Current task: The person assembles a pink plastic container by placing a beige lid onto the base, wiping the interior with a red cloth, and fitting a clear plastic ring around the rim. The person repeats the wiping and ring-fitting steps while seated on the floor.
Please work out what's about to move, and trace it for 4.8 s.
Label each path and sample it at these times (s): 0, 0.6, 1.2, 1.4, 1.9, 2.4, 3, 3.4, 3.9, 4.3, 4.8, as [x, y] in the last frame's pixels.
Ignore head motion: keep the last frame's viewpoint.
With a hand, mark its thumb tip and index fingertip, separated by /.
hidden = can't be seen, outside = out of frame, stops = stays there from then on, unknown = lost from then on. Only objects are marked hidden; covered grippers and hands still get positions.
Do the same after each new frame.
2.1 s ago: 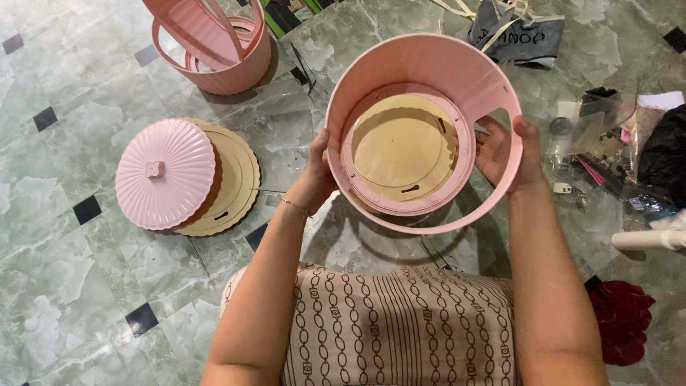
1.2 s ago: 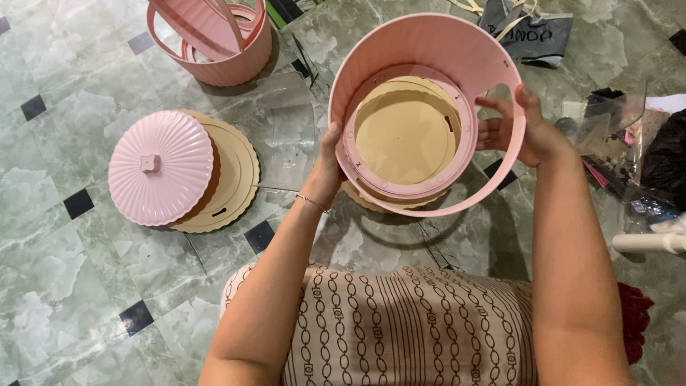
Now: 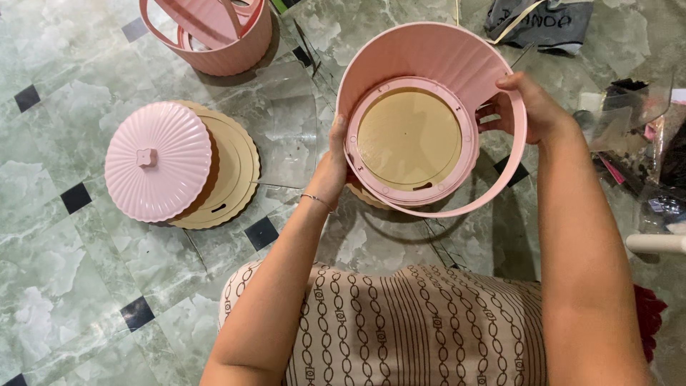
pink ribbed container tier with a window opening: [429, 121] [430, 127] [425, 125] [426, 124] [415, 122] [422, 125] [418, 119] [420, 121] [423, 131] [419, 129] [427, 202]
container base with beige scalloped top: [406, 135] [406, 135] [406, 135] [406, 135] [406, 135] [406, 135] [406, 135] [406, 135] [407, 143] [404, 138] [412, 202]
left hand: [336, 123]/[368, 153] [339, 124]/[368, 156] [332, 118]/[350, 156] [332, 123]/[353, 151] [321, 114]/[343, 138] [338, 114]/[344, 106] [342, 93]/[344, 94] [325, 79]/[347, 87] [364, 107]/[368, 102] [371, 97]/[380, 69] [378, 136]/[383, 139]
right hand: [500, 81]/[471, 89] [497, 99]/[485, 98] [501, 104]/[483, 100] [500, 107]/[484, 101] [495, 108]/[481, 109] [481, 101]/[502, 49] [469, 69]/[483, 68] [478, 70]/[492, 69] [361, 80]/[374, 54] [361, 78]/[381, 57] [412, 126]/[410, 96]

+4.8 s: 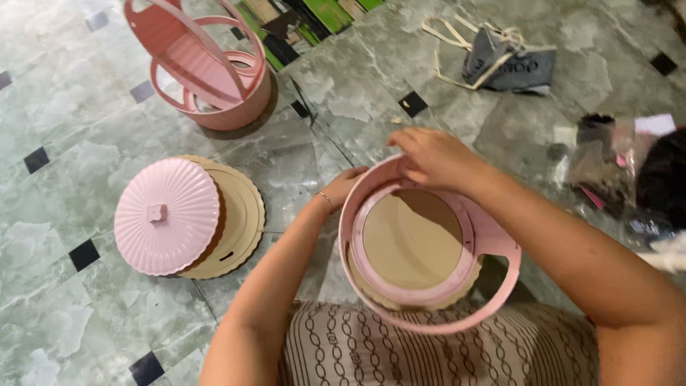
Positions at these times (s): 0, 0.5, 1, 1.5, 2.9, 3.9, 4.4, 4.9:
pink ribbed container tier with a window opening: [428, 242] [431, 283] [430, 282] [438, 269] [449, 219] stops
container base with beige scalloped top: [413, 240] [417, 272] [417, 271] [425, 266] [429, 231] stops
dark red cloth: [648, 335] [648, 335] [648, 335] [648, 335] hidden [406, 236] [396, 223] [428, 251]
left hand: [374, 176]/[379, 177] [424, 204]/[431, 208] [420, 209]/[427, 208] [392, 189]/[393, 183] [370, 223]/[343, 193] [379, 226]/[369, 184] [372, 222]/[370, 188] [370, 216]/[370, 192]
right hand: [406, 170]/[403, 143] [464, 216]/[474, 214] [464, 221]/[476, 217] [477, 207]/[493, 197] unknown

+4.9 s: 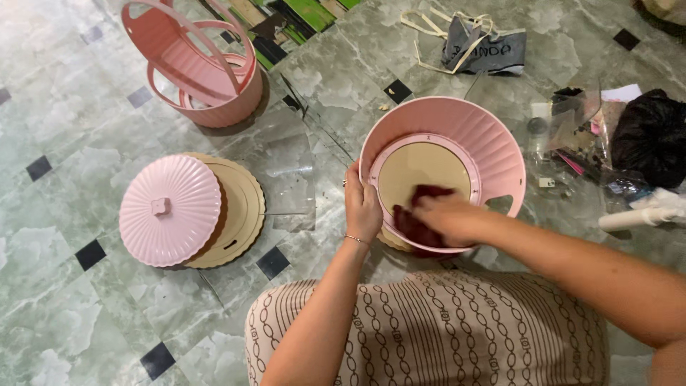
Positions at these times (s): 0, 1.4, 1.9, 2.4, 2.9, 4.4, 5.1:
pink ribbed container tier with a window opening: [441, 176] [441, 217] stops
dark red cloth: [423, 218] [618, 319] [618, 319] [618, 319] outside [669, 351] outside
curved clear plastic panel: [287, 174] [296, 206] [295, 137] [476, 190] [583, 221] [616, 279] [566, 262]
left hand: [368, 182]/[366, 161] [287, 208]/[291, 207] [162, 203]/[183, 199] [431, 281]/[465, 277] [634, 275]/[631, 273] [603, 241]/[640, 228] [621, 280]/[654, 260]
right hand: [444, 232]/[420, 214] [596, 291]/[601, 296] [574, 324]/[584, 340] [621, 256]/[655, 236] outside outside outside

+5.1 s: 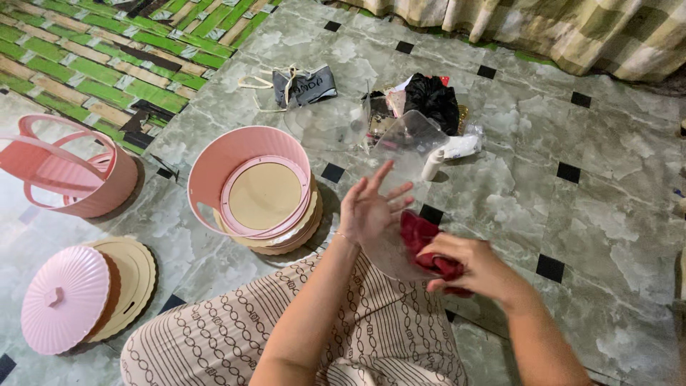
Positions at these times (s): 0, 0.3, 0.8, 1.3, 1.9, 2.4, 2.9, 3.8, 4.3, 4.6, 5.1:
dark red cloth: [431, 250] [471, 198] [418, 197] [398, 253] [507, 280] [456, 309] stops
curved clear plastic panel: [397, 198] [402, 216] [406, 219] [410, 200] [359, 176] [332, 174] [324, 150] [273, 181] [322, 149] [337, 161] [321, 192]
left hand: [360, 178]/[391, 163] [370, 182]/[406, 166] [380, 183]/[410, 169] [366, 176]/[400, 153] [323, 166]/[346, 148] [296, 184]/[287, 179] [270, 250]/[255, 238] [312, 180]/[265, 147] [378, 270]/[361, 226] [236, 200]/[250, 187] [233, 182]/[268, 163]
right hand: [432, 287]/[428, 256] [461, 190]/[478, 169] [407, 194]/[405, 179] [387, 276]/[374, 261] [484, 272]/[482, 251] [372, 267]/[386, 219] [389, 164]/[389, 157] [333, 194]/[330, 184] [389, 164]/[390, 155] [409, 161]/[407, 150] [381, 144]/[370, 130]

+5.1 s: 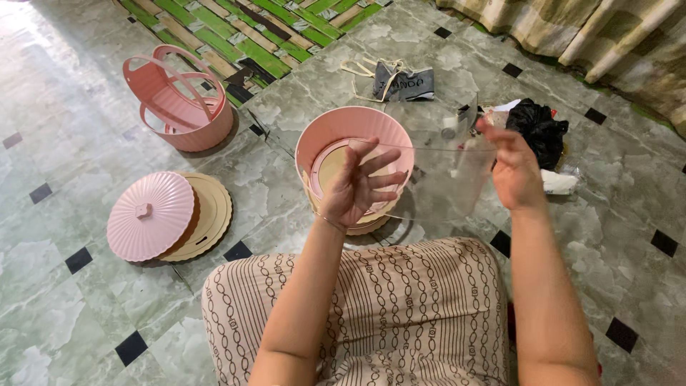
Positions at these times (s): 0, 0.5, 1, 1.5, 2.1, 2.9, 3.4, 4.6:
curved clear plastic panel: [427, 182] [441, 184] [399, 154] [484, 120] [473, 128] [478, 114] [378, 99] [349, 174]
left hand: [349, 150]/[384, 141] [397, 171]/[416, 164] [363, 70]/[374, 108] outside/[396, 12] [345, 98]/[377, 101] [353, 105]/[372, 96] [336, 119]/[356, 107] [286, 154]/[296, 156]
right hand: [503, 152]/[492, 135] [396, 148]/[403, 99] [527, 122]/[496, 117] [508, 159]/[493, 159] [542, 154]/[530, 141] [554, 124]/[534, 116] [413, 114]/[408, 101] [385, 167]/[386, 162]

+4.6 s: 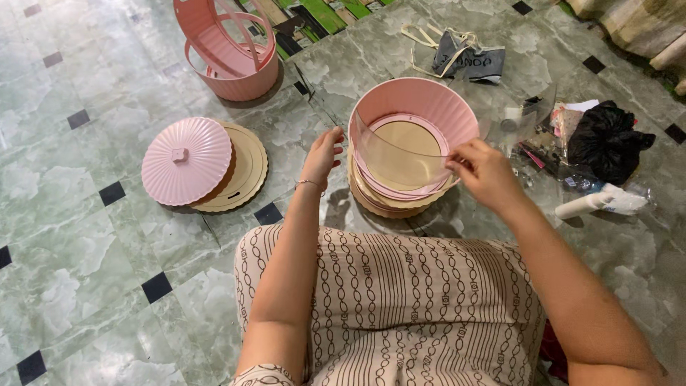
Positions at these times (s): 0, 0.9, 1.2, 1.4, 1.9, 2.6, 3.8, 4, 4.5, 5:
left hand: [336, 129]/[343, 132] [360, 123]/[357, 118] [357, 126]/[351, 114] [354, 125]/[344, 110] [358, 122]/[347, 104] [360, 126]/[346, 102] [368, 131]/[350, 98] [356, 133]/[344, 101] [352, 131]/[332, 84] [354, 128]/[336, 80]
right hand: [447, 164]/[449, 159] [421, 176]/[424, 173] [416, 183]/[418, 176] [411, 186]/[414, 176] [411, 192]/[415, 182] [423, 194]/[420, 184] [397, 193]/[392, 185] [398, 191]/[393, 184] [401, 191]/[393, 184] [417, 187]/[395, 173]

